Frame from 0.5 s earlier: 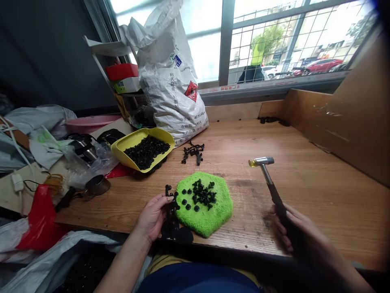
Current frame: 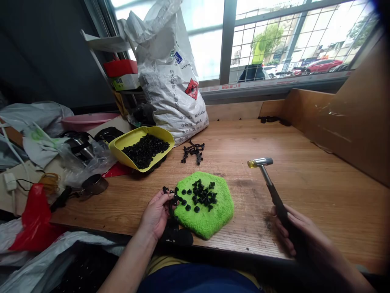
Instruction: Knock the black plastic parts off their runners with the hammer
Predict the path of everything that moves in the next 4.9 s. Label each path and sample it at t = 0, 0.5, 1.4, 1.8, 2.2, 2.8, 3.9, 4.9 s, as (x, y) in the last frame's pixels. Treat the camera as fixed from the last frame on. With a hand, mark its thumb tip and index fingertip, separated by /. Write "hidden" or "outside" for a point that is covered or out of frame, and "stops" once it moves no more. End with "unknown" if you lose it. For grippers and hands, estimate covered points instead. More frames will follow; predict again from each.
small hammer with yellow tip and black handle: (274, 195) (273, 195) (255, 196) (211, 202) (213, 199) (223, 199) (223, 205) (226, 208)
black plastic runner with parts: (172, 200) (174, 201) (174, 202) (173, 202) (172, 203) (172, 206) (180, 211) (167, 219)
left hand: (174, 196)/(171, 192) (174, 196)/(171, 193) (176, 195)/(170, 194) (177, 192)/(171, 193) (176, 193)/(169, 194) (176, 199)/(171, 198) (186, 205)/(180, 204) (167, 216)/(169, 211)
right hand: (286, 212)/(277, 216) (284, 212)/(278, 218) (272, 215)/(261, 208) (233, 216)/(234, 222) (234, 217)/(236, 223) (243, 218)/(235, 219) (246, 224)/(245, 230) (253, 228)/(240, 222)

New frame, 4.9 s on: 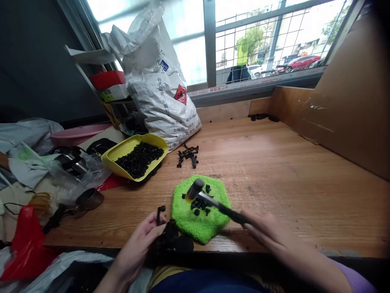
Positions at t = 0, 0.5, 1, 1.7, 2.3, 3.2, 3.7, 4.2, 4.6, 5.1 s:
small hammer with yellow tip and black handle: (223, 208) (245, 201) (265, 194) (265, 193) (266, 195) (268, 197) (265, 197) (267, 198) (269, 199) (264, 197)
black plastic runner with parts: hidden hidden hidden (180, 163) (177, 156) (176, 151) (172, 150) (169, 145) (151, 191) (173, 187)
black plastic runner with parts: hidden hidden hidden hidden hidden hidden (175, 160) (174, 171) stops
left hand: (165, 222)/(167, 217) outside (144, 204)/(149, 203) (181, 168)/(183, 165) (178, 157)/(178, 155) (175, 150)/(176, 146) (175, 148)/(172, 147) (172, 143)/(168, 145) (157, 194)/(154, 187) (181, 194)/(174, 186)

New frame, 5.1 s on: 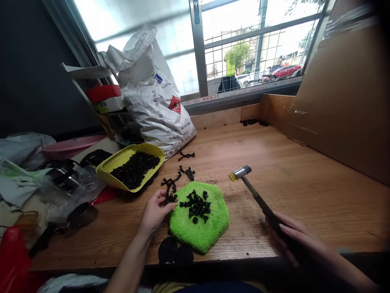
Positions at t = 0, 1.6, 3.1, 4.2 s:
small hammer with yellow tip and black handle: (260, 201) (255, 202) (233, 205) (213, 190)
black plastic runner with parts: (170, 198) (173, 211) (175, 210) (179, 206)
left hand: (179, 204)/(171, 197) (176, 204)/(169, 200) (182, 204)/(180, 199) (184, 204)/(180, 200)
right hand: (278, 223)/(261, 213) (272, 222)/(258, 216) (251, 221)/(253, 231) (231, 208)/(231, 215)

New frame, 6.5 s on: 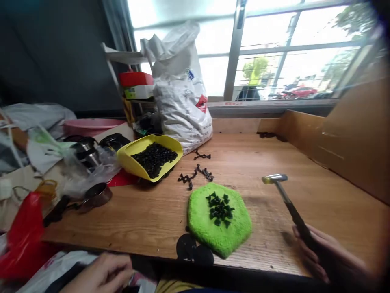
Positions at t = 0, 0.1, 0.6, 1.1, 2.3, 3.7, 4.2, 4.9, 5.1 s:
small hammer with yellow tip and black handle: (292, 212) (294, 211) (301, 214) (302, 213) (302, 215) hidden (291, 212) (234, 210) (231, 210)
black plastic runner with parts: (187, 177) (187, 177) (183, 180) (173, 196) (173, 196) (197, 199) stops
left hand: (131, 268)/(123, 280) (159, 209)/(154, 219) (177, 184)/(177, 185) (214, 197)/(218, 199) (214, 191)/(210, 194) (196, 192)/(196, 191) (196, 193)/(196, 191) (199, 192)/(195, 193) (199, 193)/(192, 195)
right hand: (300, 228)/(299, 245) (302, 228)/(297, 239) (318, 234)/(303, 237) (318, 235)/(304, 236) (319, 235)/(297, 228) unknown

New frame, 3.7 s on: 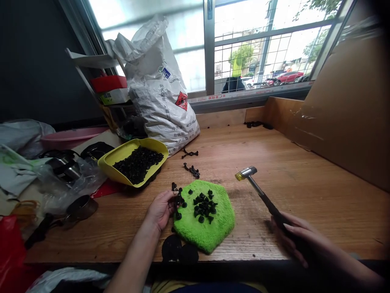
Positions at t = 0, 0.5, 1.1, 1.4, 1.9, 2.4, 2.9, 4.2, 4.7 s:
small hammer with yellow tip and black handle: hidden (267, 200) (211, 207) (210, 207) (219, 197) (233, 193) (218, 185) hidden hidden
left hand: (177, 193)/(178, 192) (178, 193)/(178, 192) (180, 193)/(177, 194) (179, 194)/(174, 197) (182, 193)/(181, 194) (190, 189)/(187, 192) (191, 190)/(187, 192) outside unknown

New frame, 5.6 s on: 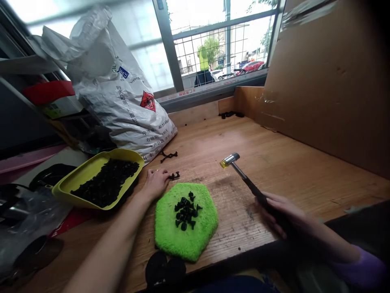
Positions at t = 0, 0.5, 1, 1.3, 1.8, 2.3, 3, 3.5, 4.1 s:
small hammer with yellow tip and black handle: (252, 186) (248, 187) (248, 186) (249, 186) (249, 185) (249, 186) (249, 186) (241, 191) (196, 225)
black plastic runner with parts: (171, 176) (139, 203) (131, 210) (131, 210) (131, 210) (139, 204) (158, 229) (159, 232) (158, 235)
left hand: (169, 180)/(172, 178) (141, 201)/(139, 197) (167, 213)/(174, 211) (167, 217)/(172, 210) (172, 228)/(173, 230) (140, 206)/(140, 207) (161, 224)/(157, 216) (165, 224)/(157, 221) (165, 224)/(156, 223)
right hand: (264, 198)/(264, 211) (261, 199)/(256, 209) (259, 200)/(259, 211) (260, 200)/(260, 210) (261, 200)/(259, 209) (261, 199)/(260, 210) (262, 199)/(263, 211) (258, 207)/(250, 207) (224, 231)/(228, 235)

